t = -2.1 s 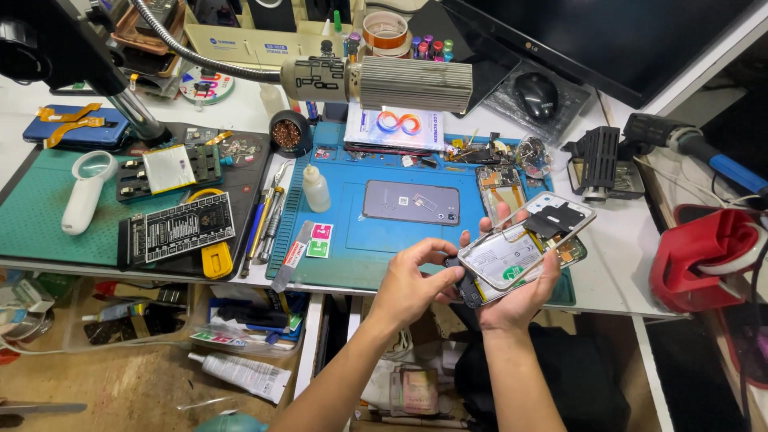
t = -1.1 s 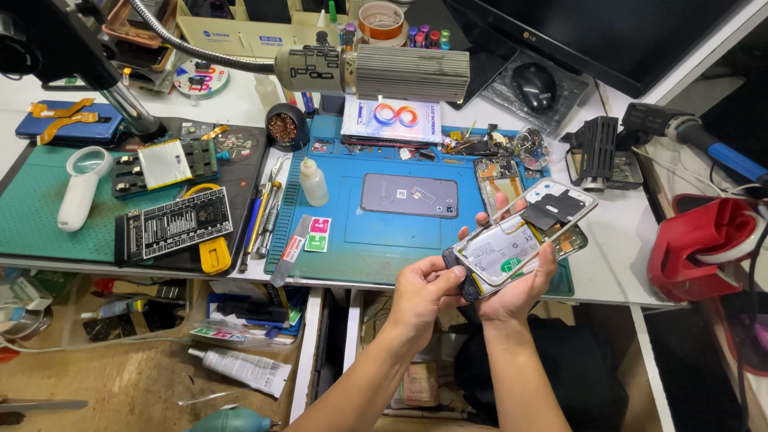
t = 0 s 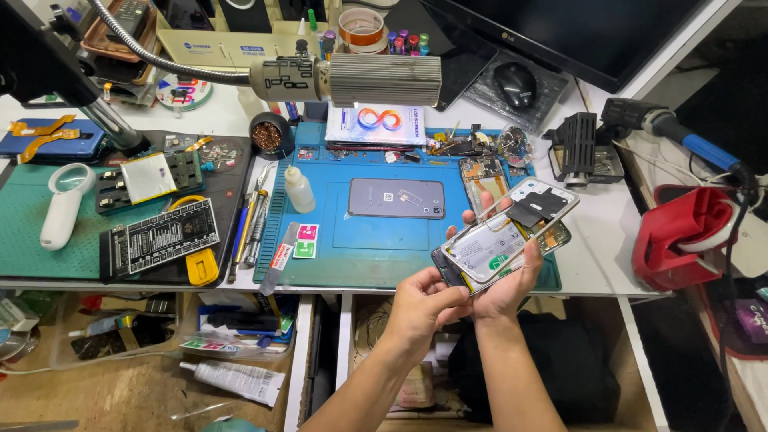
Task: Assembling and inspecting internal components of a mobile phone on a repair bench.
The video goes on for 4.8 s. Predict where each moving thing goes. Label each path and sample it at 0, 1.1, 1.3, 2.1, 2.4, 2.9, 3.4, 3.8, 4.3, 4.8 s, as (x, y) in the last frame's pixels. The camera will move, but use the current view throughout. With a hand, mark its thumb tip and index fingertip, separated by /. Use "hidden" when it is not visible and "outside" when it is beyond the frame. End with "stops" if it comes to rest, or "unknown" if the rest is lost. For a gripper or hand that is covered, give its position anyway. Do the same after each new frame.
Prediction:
opened smartphone with silver midframe: (502, 240) (499, 241) (498, 238) (496, 242) (496, 243) (494, 243) (479, 242) (481, 241) stops
left hand: (468, 292)/(462, 278) (461, 288)/(448, 254) (433, 258)/(392, 207) (449, 292)/(446, 285) (456, 291)/(455, 295) (438, 261)/(441, 261) (470, 281)/(419, 202) (461, 284)/(433, 195) (461, 305)/(439, 209) (457, 301)/(437, 206)
right hand: (532, 241)/(505, 204) (528, 239)/(502, 200) (522, 236)/(499, 198) (516, 236)/(500, 206) (514, 237)/(500, 208) (519, 244)/(494, 202) (494, 244)/(475, 200) (503, 243)/(468, 200) (500, 252)/(489, 206) (483, 250)/(482, 201)

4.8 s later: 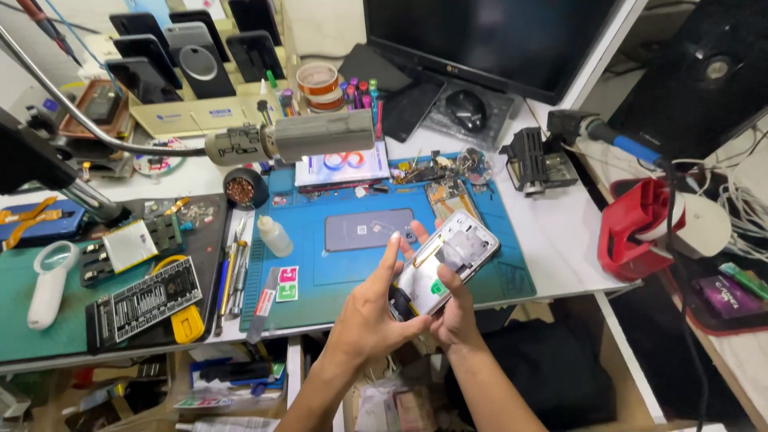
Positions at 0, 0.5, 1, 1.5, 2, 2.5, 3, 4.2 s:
opened smartphone with silver midframe: (445, 264) (451, 263) (430, 270) (423, 273) (392, 298) (389, 300) (389, 298) (400, 296)
left hand: (426, 321)/(396, 235) (432, 322)/(402, 254) (392, 283)/(396, 281) (388, 289)/(386, 258) (374, 251)/(384, 249) (367, 255)/(377, 244) (366, 256)/(378, 246) (381, 259)/(396, 257)
right hand: (441, 269)/(439, 223) (451, 272)/(439, 221) (441, 265)/(410, 253) (431, 271)/(421, 256) (384, 289)/(377, 263) (396, 276)/(385, 262) (415, 262)/(382, 254) (429, 256)/(401, 250)

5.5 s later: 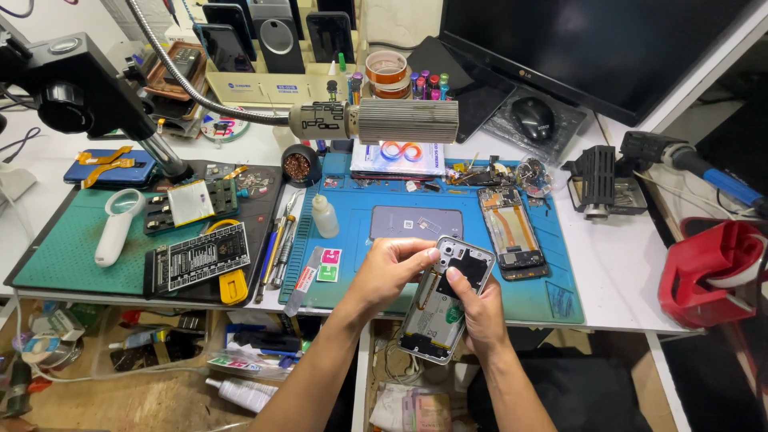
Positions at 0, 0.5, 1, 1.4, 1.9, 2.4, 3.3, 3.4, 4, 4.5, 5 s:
opened smartphone with silver midframe: (446, 299) (492, 281) (491, 280) (474, 288) (459, 292) (450, 296) (449, 303) (451, 303) (448, 308) (447, 304) (453, 300)
left hand: (438, 254)/(445, 244) (481, 290)/(486, 270) (474, 286)/(474, 276) (468, 265)/(475, 258) (462, 258)/(468, 245) (455, 249)/(461, 243) (449, 255)/(455, 245) (448, 256)/(456, 249) (445, 264)/(457, 249) (440, 257)/(448, 249) (457, 253)/(464, 240)
right hand: (447, 263)/(450, 250) (512, 276)/(500, 270) (505, 273)/(484, 283) (484, 272)/(470, 257) (470, 270)/(469, 249) (463, 270)/(459, 249) (460, 266)/(457, 246) (464, 263)/(461, 245) (461, 264)/(456, 252) (459, 256)/(456, 248) (472, 262)/(466, 248)

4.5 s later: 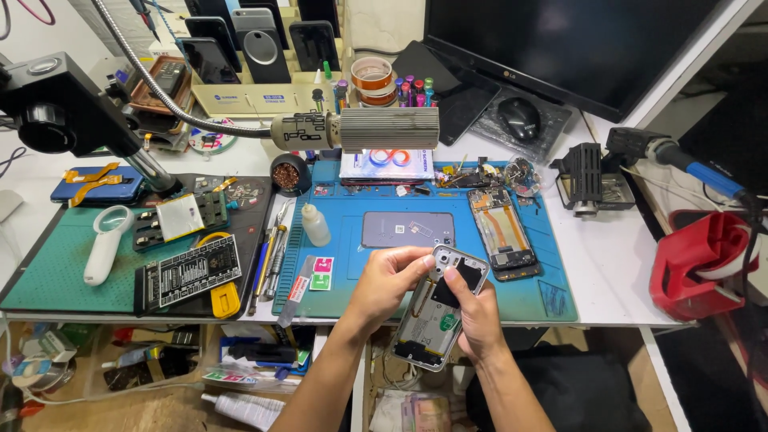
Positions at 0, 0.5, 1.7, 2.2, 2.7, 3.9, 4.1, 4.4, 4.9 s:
opened smartphone with silver midframe: (439, 307) (445, 304) (478, 286) (479, 285) (485, 284) (465, 268) (465, 262) (426, 287) (423, 297)
left hand: (431, 261)/(439, 252) (447, 256)/(454, 243) (461, 287)/(468, 277) (454, 291)/(462, 278) (447, 297)/(449, 281) (422, 309)/(425, 280) (420, 304)/(421, 273) (393, 234)/(410, 221) (408, 237)/(416, 248)
right hand: (449, 259)/(446, 251) (462, 264)/(457, 250) (515, 265)/(495, 268) (522, 264)/(494, 266) (531, 263)/(499, 261) (499, 259)/(471, 243) (466, 273)/(455, 232) (430, 297)/(408, 263) (432, 303)/(406, 271)

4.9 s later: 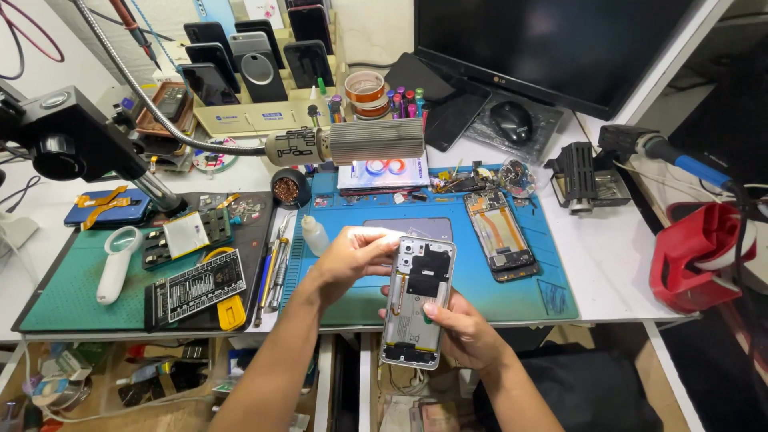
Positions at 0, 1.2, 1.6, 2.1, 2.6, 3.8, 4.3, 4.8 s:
opened smartphone with silver midframe: (418, 301) (429, 296) (427, 297) (419, 296) (431, 318) (421, 336) (421, 340) (445, 243)
left hand: (400, 243)/(410, 253) (415, 249)/(422, 263) (415, 242)/(413, 265) (402, 243)/(414, 252) (421, 265)/(428, 255) (422, 273)/(427, 278) (426, 279)/(420, 285) (381, 253)/(391, 246)
right hand: (426, 307)/(401, 276) (435, 303)/(416, 272) (432, 303)/(413, 264) (426, 299)/(417, 275) (434, 273)/(428, 274) (420, 293)/(411, 294) (413, 299)/(410, 302) (487, 289)/(450, 256)

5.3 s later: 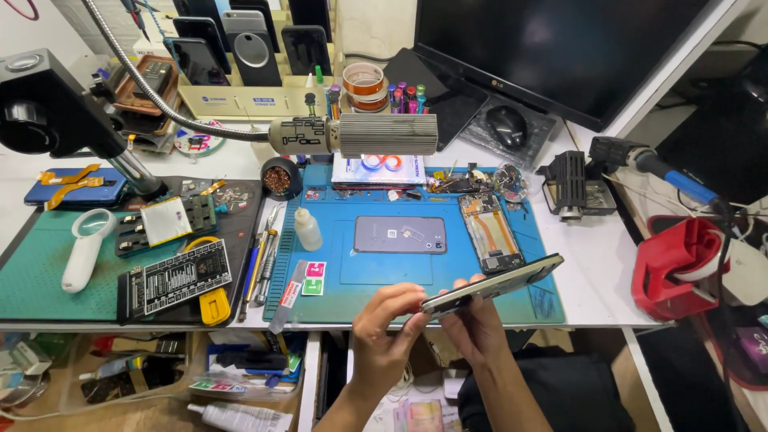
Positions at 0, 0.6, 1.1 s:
opened smartphone with silver midframe: (492, 283) (489, 288) (469, 291)
left hand: (427, 313)/(426, 297) (431, 310)/(431, 284) (438, 301)/(447, 289)
right hand: (477, 297)/(474, 293) (470, 302)/(464, 294) (445, 303)/(439, 290)

